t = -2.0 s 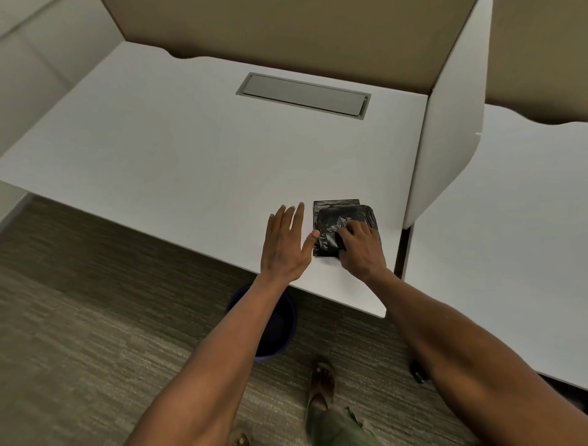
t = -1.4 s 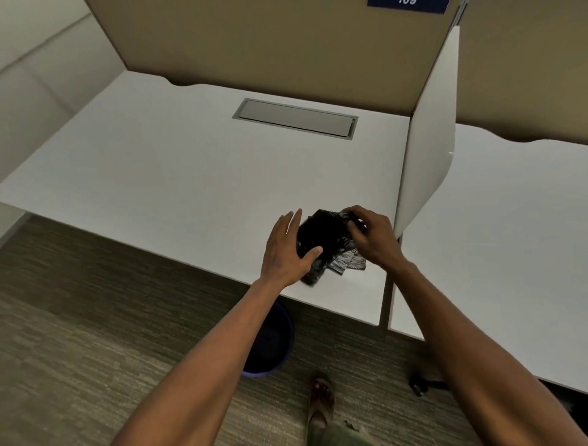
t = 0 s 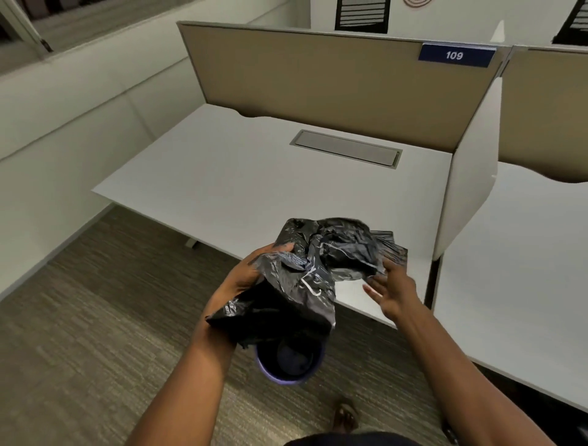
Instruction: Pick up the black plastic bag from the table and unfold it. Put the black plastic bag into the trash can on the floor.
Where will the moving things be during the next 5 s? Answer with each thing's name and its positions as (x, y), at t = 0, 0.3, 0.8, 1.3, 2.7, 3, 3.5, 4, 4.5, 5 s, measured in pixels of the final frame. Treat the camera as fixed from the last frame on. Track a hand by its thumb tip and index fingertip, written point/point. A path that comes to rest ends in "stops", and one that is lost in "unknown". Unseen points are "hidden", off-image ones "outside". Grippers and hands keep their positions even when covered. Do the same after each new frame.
black plastic bag: (299, 276) (269, 313) (244, 330) (184, 395) (240, 399) (242, 402) (241, 445) (271, 419) (277, 374) (268, 344)
left hand: (284, 254)/(289, 251) (265, 258)/(275, 272) (194, 319)/(212, 319) (193, 391)/(203, 362) (167, 396)/(174, 380) (161, 367)/(183, 366) (241, 363)/(240, 374) (206, 378)/(211, 352) (215, 355)/(219, 343) (225, 329)/(229, 321)
right hand: (378, 260)/(374, 262) (337, 285)/(311, 278) (294, 311)/(286, 306) (213, 351)/(198, 346) (303, 445)/(292, 429) (326, 398)/(334, 352) (256, 424)/(266, 380) (287, 353)/(281, 357) (298, 329)/(290, 327) (302, 321)/(299, 316)

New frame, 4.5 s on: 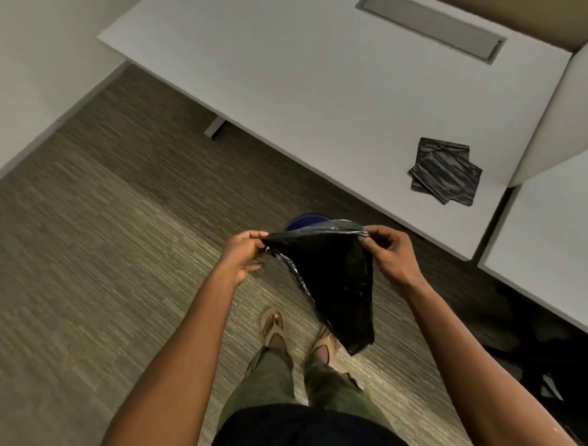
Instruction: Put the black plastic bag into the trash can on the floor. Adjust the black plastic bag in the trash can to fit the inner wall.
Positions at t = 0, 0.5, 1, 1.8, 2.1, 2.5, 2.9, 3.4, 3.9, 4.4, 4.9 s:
black plastic bag: (331, 276) (313, 246) (314, 259) (309, 248) (311, 245) (314, 244) (313, 244) (312, 246) stops
left hand: (262, 249)/(268, 238) (266, 225)/(271, 218) (277, 246)/(278, 243) (281, 227)/(280, 226) (287, 224)/(290, 217) (292, 217)/(289, 222) (286, 220)/(287, 223) (284, 245)/(277, 239) (287, 256)/(267, 247) (309, 282)/(284, 269) (297, 283)/(292, 280)
right hand: (361, 237)/(354, 233) (355, 230)/(351, 224) (343, 249)/(340, 246) (340, 235)/(332, 234) (335, 223)/(335, 216) (329, 220)/(332, 215) (336, 218)/(337, 218) (343, 245)/(348, 244) (352, 252)/(357, 254) (334, 273)/(335, 271) (333, 282)/(332, 282)

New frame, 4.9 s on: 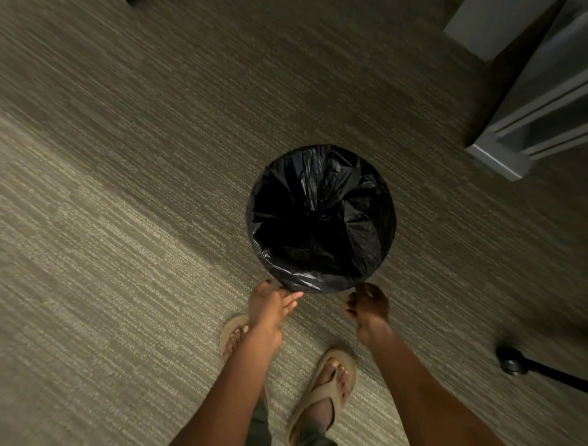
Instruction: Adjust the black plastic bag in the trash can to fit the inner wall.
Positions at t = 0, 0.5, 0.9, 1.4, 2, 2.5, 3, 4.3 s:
left hand: (286, 291)/(275, 281) (295, 271)/(293, 266) (294, 276)/(288, 275) (332, 288)/(316, 263) (327, 239)/(310, 216) (300, 207)/(302, 173) (311, 186)/(298, 149) (266, 248)/(263, 249)
right hand: (356, 286)/(355, 286) (376, 222)/(406, 200) (395, 197)/(386, 202) (349, 199)/(324, 165) (348, 218)/(372, 170) (362, 255)/(379, 212) (364, 200)/(382, 172) (376, 251)/(377, 249)

